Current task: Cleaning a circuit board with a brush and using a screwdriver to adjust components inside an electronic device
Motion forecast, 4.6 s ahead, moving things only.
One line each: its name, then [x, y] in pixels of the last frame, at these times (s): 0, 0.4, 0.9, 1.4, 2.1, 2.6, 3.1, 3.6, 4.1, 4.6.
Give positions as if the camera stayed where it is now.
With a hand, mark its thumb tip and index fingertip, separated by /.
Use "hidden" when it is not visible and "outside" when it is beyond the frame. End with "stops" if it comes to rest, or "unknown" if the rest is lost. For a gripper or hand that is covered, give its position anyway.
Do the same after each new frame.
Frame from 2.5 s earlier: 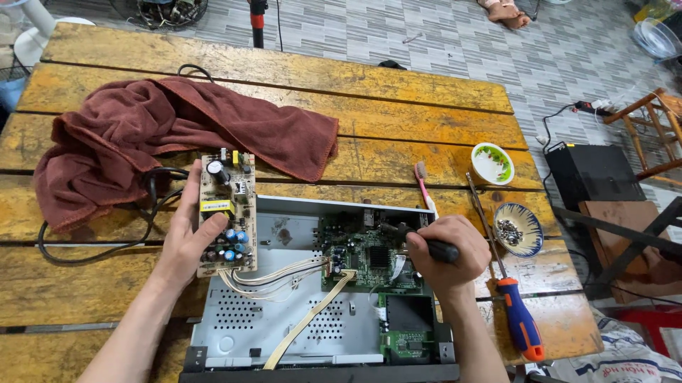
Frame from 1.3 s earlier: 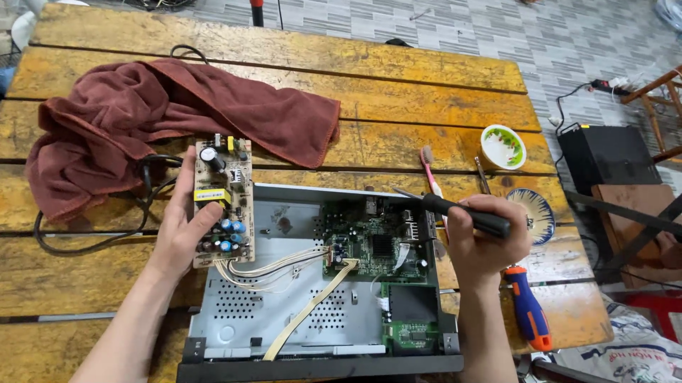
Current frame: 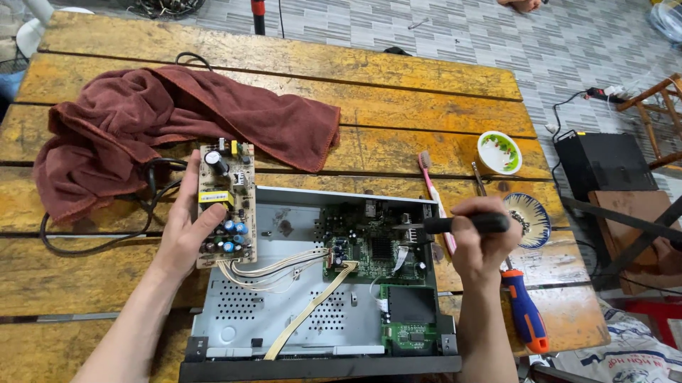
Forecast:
black-handled screwdriver: [450, 224] [425, 230] [412, 228] [405, 227] [418, 228] [418, 225] [427, 238] [413, 243] [415, 243] [419, 248]
right hand: [454, 215]/[452, 212] [419, 226]/[421, 223] [405, 228]/[404, 224] [397, 227]/[399, 222] [416, 227]/[410, 221] [418, 221]/[412, 215] [429, 239]/[423, 232] [415, 239]/[408, 234] [414, 237]/[413, 237] [418, 243]/[421, 241]

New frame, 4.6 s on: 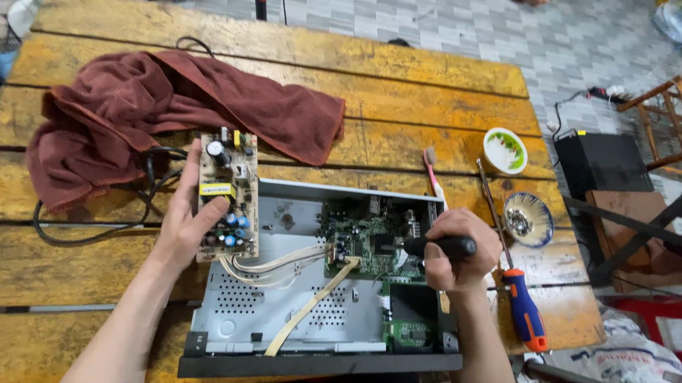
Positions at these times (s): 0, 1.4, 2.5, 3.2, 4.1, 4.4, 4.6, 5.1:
black-handled screwdriver: [426, 247] [446, 208] [365, 249] [355, 261] [355, 267] [363, 276] [366, 282] [486, 210]
left hand: [226, 197]/[197, 138] [179, 194]/[146, 162] [320, 255]/[316, 246] [324, 264]/[313, 259] [330, 278]/[317, 266] [334, 289]/[321, 284] [340, 294]/[329, 286] [195, 170]/[179, 140]
right hand: [425, 242]/[428, 240] [431, 218]/[433, 204] [405, 250]/[399, 233] [388, 272]/[383, 246] [394, 265]/[386, 253] [402, 309]/[393, 252] [401, 290]/[385, 264] [524, 194]/[496, 188]

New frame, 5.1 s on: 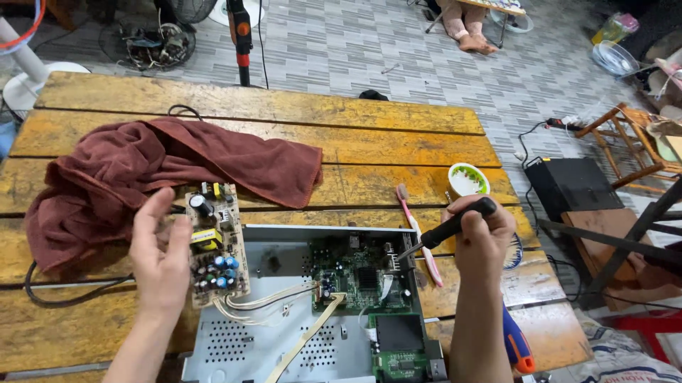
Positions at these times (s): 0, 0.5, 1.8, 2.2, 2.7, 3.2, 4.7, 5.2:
black-handled screwdriver: [444, 231] [441, 241] [434, 238] [419, 237] [415, 232] [403, 237] [410, 240] [412, 237]
right hand: [471, 214]/[452, 211] [447, 226]/[444, 223] [447, 236]/[441, 229] [428, 234]/[418, 227] [407, 229]/[404, 228] [391, 234]/[391, 229] [396, 236]/[397, 237] [396, 236]/[397, 236]

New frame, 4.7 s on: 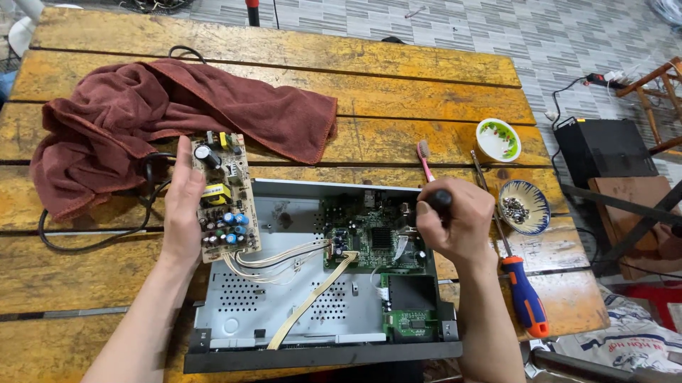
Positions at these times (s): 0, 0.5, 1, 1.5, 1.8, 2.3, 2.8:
black-handled screwdriver: [433, 206] [435, 204] [457, 241] [442, 273] [440, 254] [455, 249] [451, 252]
left hand: [194, 172]/[181, 138] [193, 172]/[180, 139] [197, 173]/[180, 138] [207, 179]/[189, 140] [204, 171]/[191, 139] [170, 334]/[175, 320] [379, 352]/[356, 323]
right hand: [418, 202]/[418, 203] [417, 202]/[418, 202] [462, 211]/[464, 213] [421, 276]/[433, 276] [416, 254]/[432, 258] [434, 247]/[448, 253] [433, 249]/[447, 254]

